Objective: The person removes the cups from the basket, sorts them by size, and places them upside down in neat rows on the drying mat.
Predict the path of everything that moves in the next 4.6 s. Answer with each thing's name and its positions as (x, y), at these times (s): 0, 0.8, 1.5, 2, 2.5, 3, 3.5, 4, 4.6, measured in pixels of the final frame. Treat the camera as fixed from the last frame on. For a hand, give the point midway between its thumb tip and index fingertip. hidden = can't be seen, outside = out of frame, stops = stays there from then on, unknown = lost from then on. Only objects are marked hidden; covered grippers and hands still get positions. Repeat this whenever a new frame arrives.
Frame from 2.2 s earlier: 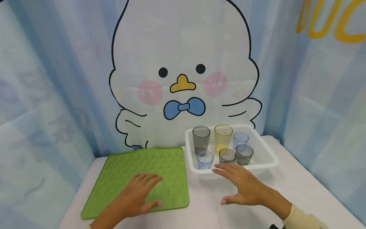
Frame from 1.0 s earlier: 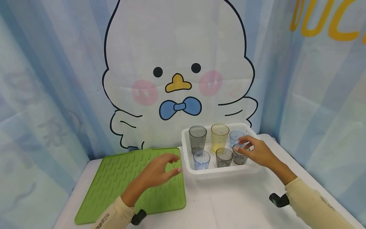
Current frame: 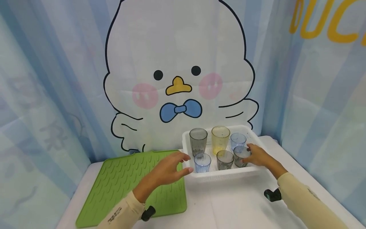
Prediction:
short gray translucent cup: (241, 156) (242, 153) (233, 161) (220, 176) (214, 181) (209, 181) (203, 181) (204, 184) (202, 184)
left hand: (192, 164) (203, 162) (210, 162) (215, 175) (212, 181) (208, 180) (202, 179) (197, 181) (194, 186)
right hand: (244, 153) (242, 150) (233, 159) (220, 173) (213, 179) (205, 187) (205, 186) (212, 185) (212, 180)

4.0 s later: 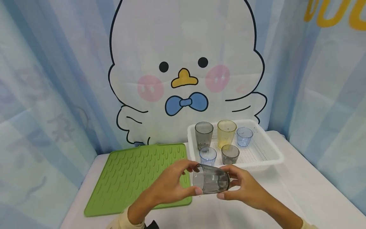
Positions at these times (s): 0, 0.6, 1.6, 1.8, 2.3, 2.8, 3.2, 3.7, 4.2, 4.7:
short gray translucent cup: (210, 179) (208, 179) (197, 187) (194, 189) (187, 188) (185, 184) (178, 181) (166, 175) (149, 167) (143, 160)
left hand: (203, 176) (199, 180) (192, 193) (190, 194) (169, 192) (140, 192) (119, 193) (103, 197) (97, 201) (97, 204)
right hand: (218, 180) (218, 176) (202, 180) (198, 182) (192, 181) (189, 177) (182, 175) (167, 169) (151, 159) (142, 153)

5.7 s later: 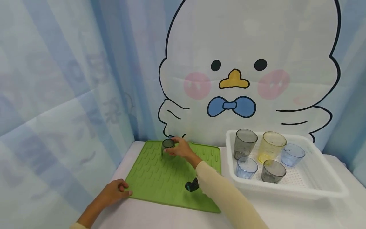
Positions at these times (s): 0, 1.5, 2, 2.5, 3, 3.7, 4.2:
short gray translucent cup: (168, 149) (160, 145) stops
right hand: (169, 144) (162, 140) (167, 138) (169, 138) (175, 148) (195, 173) (225, 182)

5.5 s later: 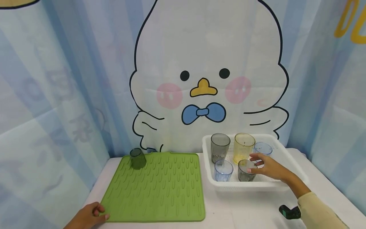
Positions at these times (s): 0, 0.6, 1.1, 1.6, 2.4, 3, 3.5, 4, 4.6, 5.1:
short gray translucent cup: (247, 170) (246, 171) (246, 169) (247, 162) (225, 182) (210, 212) (204, 223) (200, 225) (201, 222) (198, 220)
left hand: (110, 212) (110, 213) (111, 212) (125, 205) (161, 200) (191, 213) (199, 221) (198, 224) (198, 220) (189, 215)
right hand: (248, 162) (248, 170) (247, 167) (247, 160) (227, 179) (212, 208) (209, 222) (205, 224) outside (203, 224)

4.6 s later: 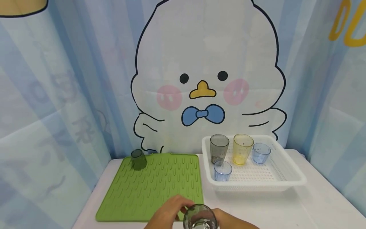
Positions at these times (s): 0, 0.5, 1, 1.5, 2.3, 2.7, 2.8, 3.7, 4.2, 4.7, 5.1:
short gray translucent cup: (200, 219) (197, 218) (198, 216) (195, 216) (191, 218) (190, 215) (190, 213) (183, 194) (172, 183) (162, 172) (158, 161)
left hand: (197, 217) (189, 213) (182, 214) (183, 217) (183, 222) (171, 224) (164, 225) (119, 209) (114, 210) stops
right hand: (194, 228) (202, 222) (205, 215) (202, 212) (194, 213) (194, 209) (195, 208) (185, 187) (173, 174) (161, 166) (158, 156)

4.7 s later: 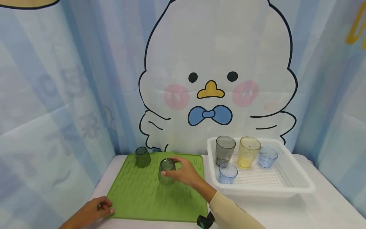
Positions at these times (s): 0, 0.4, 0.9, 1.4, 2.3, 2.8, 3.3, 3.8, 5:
short gray translucent cup: (167, 172) (163, 161) (162, 157) (160, 155) stops
right hand: (166, 165) (163, 155) (162, 151) (160, 150) (162, 150) (165, 150) (183, 159) (216, 163) (230, 174)

